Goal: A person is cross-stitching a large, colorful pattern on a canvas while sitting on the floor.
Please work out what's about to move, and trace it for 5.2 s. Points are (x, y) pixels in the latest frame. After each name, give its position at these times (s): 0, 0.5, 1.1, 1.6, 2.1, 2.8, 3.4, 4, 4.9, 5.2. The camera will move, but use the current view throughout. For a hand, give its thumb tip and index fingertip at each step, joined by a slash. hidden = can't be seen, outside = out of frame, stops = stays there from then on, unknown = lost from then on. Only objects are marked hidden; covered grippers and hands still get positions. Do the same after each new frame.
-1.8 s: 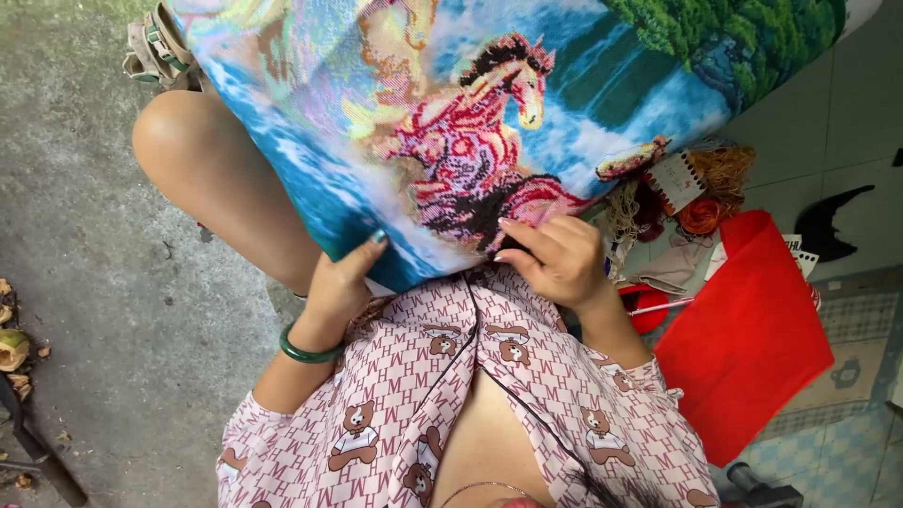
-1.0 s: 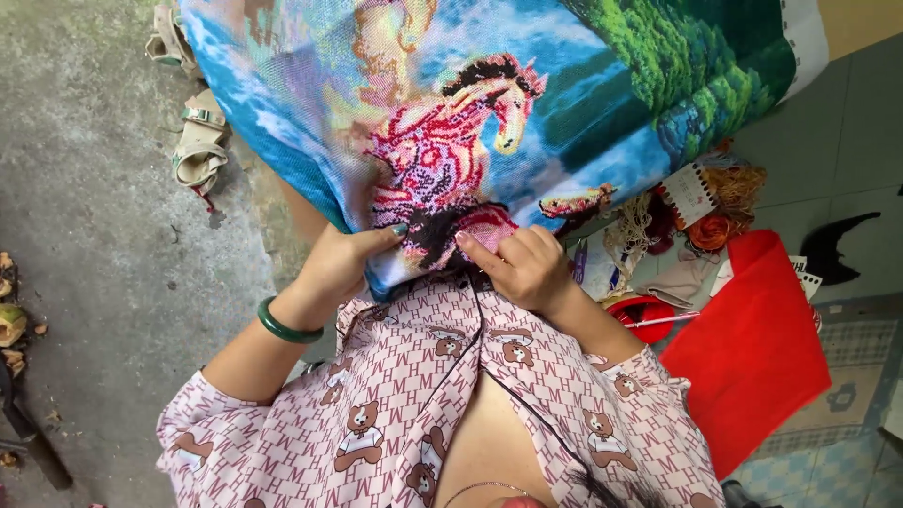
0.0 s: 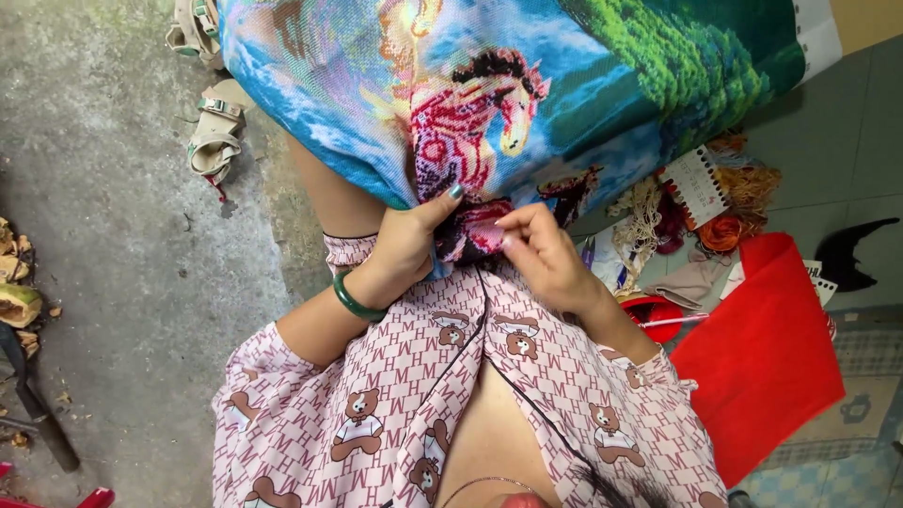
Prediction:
colorful horse cross-stitch canvas: (494, 99) (518, 78) stops
needle with black thread: (497, 226) (524, 163) (511, 157) (507, 154) (509, 153) (509, 151) (509, 151) (499, 207) (521, 151) (514, 154)
left hand: (462, 181)/(458, 169) (500, 138)/(495, 145) (498, 128)/(493, 136) (501, 140)/(491, 142) (502, 146)/(491, 140) (506, 148)/(491, 135) (506, 154)/(490, 141) (501, 154)/(488, 142) (496, 138)/(480, 122) (496, 133)/(480, 120)
right hand: (509, 246)/(497, 222) (539, 163)/(532, 153) (532, 163)/(515, 154) (533, 153)/(514, 154) (530, 149)/(518, 156) (525, 145)/(516, 156) (530, 145)/(515, 156) (507, 215)/(504, 207) (548, 148)/(522, 145) (539, 149)/(515, 152)

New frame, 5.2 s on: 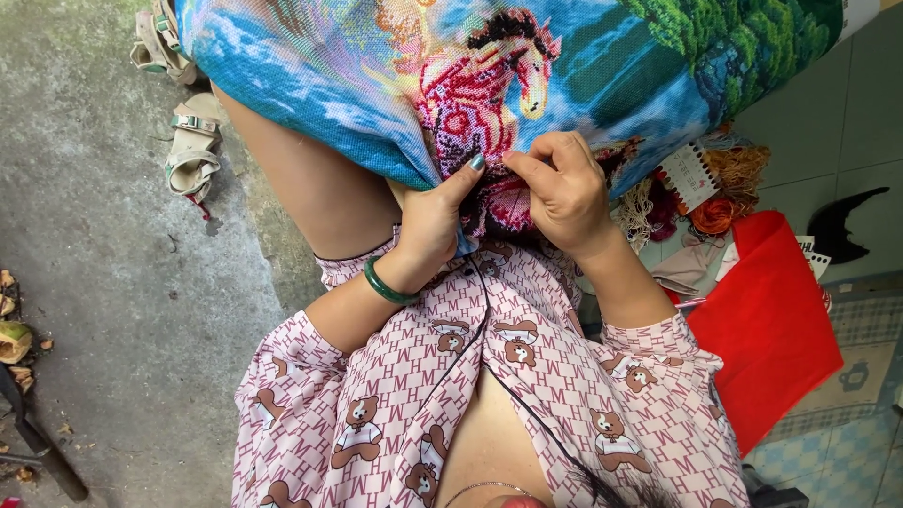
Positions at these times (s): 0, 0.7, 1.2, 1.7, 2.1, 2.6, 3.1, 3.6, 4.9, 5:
needle with black thread: (502, 159) (502, 159) (501, 161) (498, 161) (500, 160) (499, 162) (502, 163) (504, 161) (513, 179) (512, 179)
left hand: (482, 141)/(465, 127) (485, 142)/(466, 128) (485, 148)/(467, 132) (486, 149)/(469, 134) (480, 151)/(463, 134) (480, 151)/(464, 136) (493, 155)/(474, 141) (493, 155)/(472, 138) (499, 160)/(486, 149) (499, 161)/(487, 154)
right hand: (528, 153)/(504, 158) (522, 151)/(507, 159) (519, 152)/(505, 162) (516, 155)/(501, 163) (523, 154)/(506, 161) (518, 153)/(503, 163) (529, 156)/(506, 165) (520, 154)/(507, 164) (530, 189)/(524, 182) (527, 191)/(522, 184)

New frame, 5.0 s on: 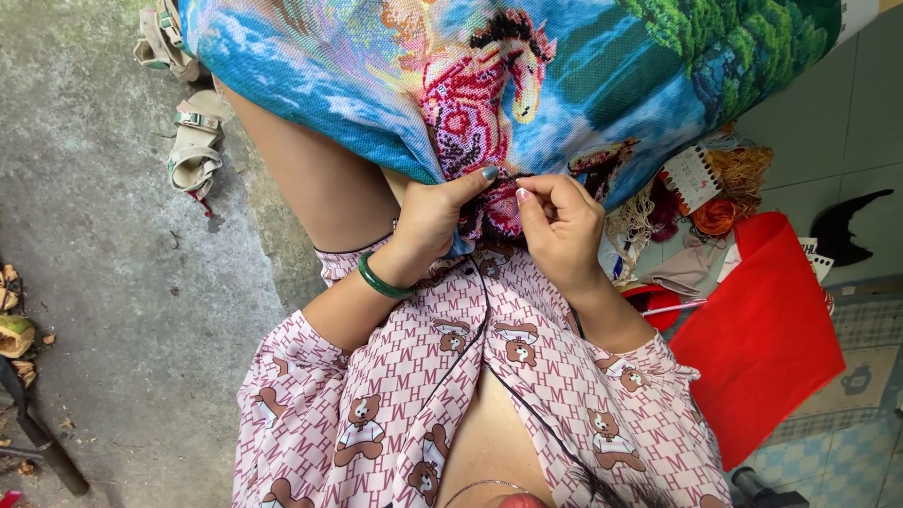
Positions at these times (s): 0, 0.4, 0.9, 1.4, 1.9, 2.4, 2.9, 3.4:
right hand: (526, 190)/(521, 183) (525, 190)/(517, 184) (525, 189)/(514, 181) (523, 186)/(514, 181) (517, 184)/(513, 181) (520, 184)/(513, 183) (517, 181)/(513, 180) (511, 175)/(528, 162)

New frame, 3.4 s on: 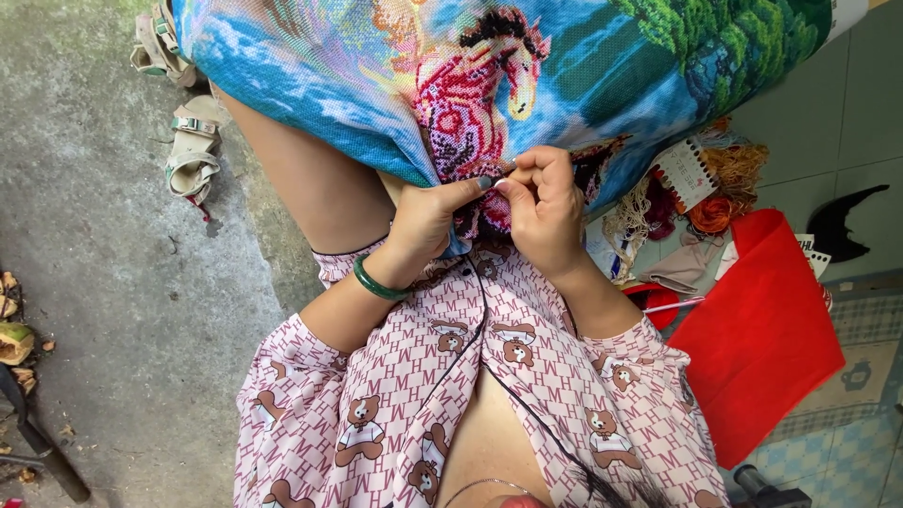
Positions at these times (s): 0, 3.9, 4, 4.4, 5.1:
colorful horse cross-stitch canvas: (497, 82) (473, 93) (425, 95) (333, 147) (469, 123)
purple thread snips: (615, 264) (615, 264) (615, 264) (615, 264) (637, 244)
left hand: (495, 170)/(483, 164) (470, 169)/(454, 166) (414, 191)/(407, 206) (221, 265)/(210, 262) (481, 218)/(456, 181)

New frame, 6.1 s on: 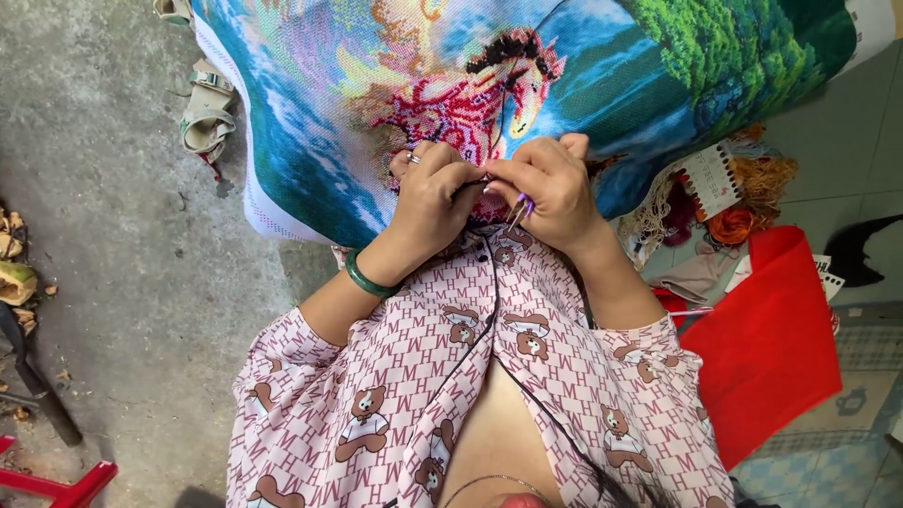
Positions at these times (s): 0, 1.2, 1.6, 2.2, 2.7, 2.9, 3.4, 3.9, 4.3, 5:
purple thread snips: (521, 212) (499, 221) (500, 220) (530, 191) (521, 183) (521, 182) (519, 182) (519, 182) (541, 184) (549, 196)
left hand: (483, 180)/(483, 176) (487, 179)/(488, 171) (487, 177)/(493, 174) (484, 173)/(484, 167) (486, 173)/(486, 168) (488, 174)/(487, 168) (488, 174)/(487, 168) (487, 175)/(486, 168) (489, 177)/(488, 168) (492, 202)/(488, 178)
right hand: (483, 182)/(487, 167) (502, 186)/(496, 176) (496, 182)/(495, 176) (517, 193)/(533, 177) (511, 181)/(525, 180) (511, 179)/(523, 179) (510, 178)/(522, 180) (510, 177)/(522, 179) (523, 169)/(534, 167) (531, 173)/(550, 145)

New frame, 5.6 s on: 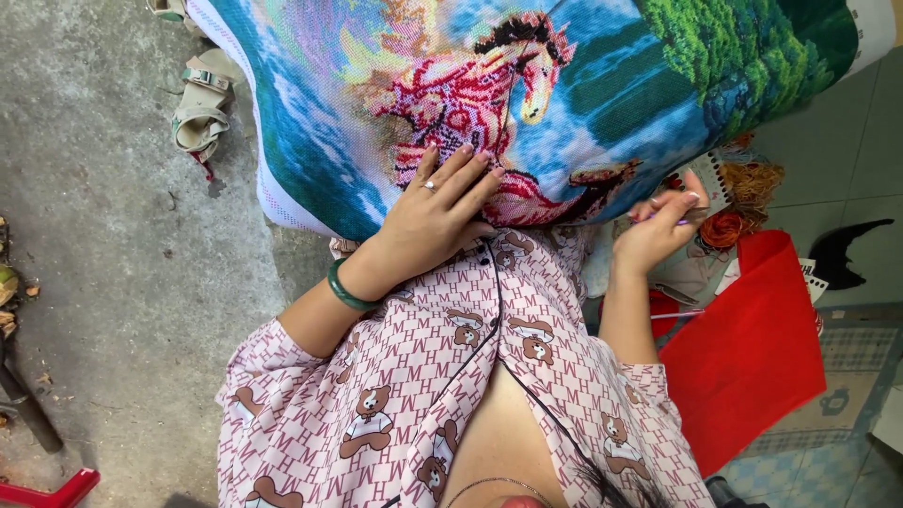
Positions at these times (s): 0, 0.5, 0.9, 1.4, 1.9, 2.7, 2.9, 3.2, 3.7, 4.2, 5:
colorful horse cross-stitch canvas: (508, 92) (509, 90) (509, 90) (509, 90) (504, 89) (511, 92) (516, 94) (525, 98) stops
needle with black thread: (511, 82) (511, 82) (511, 82) (539, 32) outside outside (602, 6) (717, 105) (673, 225) (509, 191) (684, 241)
purple thread snips: (680, 220) hidden hidden hidden hidden hidden hidden (619, 259) stops
left hand: (496, 226)/(501, 172) (487, 135)/(489, 133) (498, 104)/(483, 107) (194, 148)/(53, 152) (343, 213)/(296, 167) (396, 143)/(385, 129) (397, 154)/(372, 111) (464, 195)/(444, 124) (474, 173)/(446, 220) (497, 197)/(477, 214) (502, 187)/(495, 176)
right hand: (696, 197)/(688, 176) (650, 223)/(697, 224) (678, 146)/(731, 137) unknown

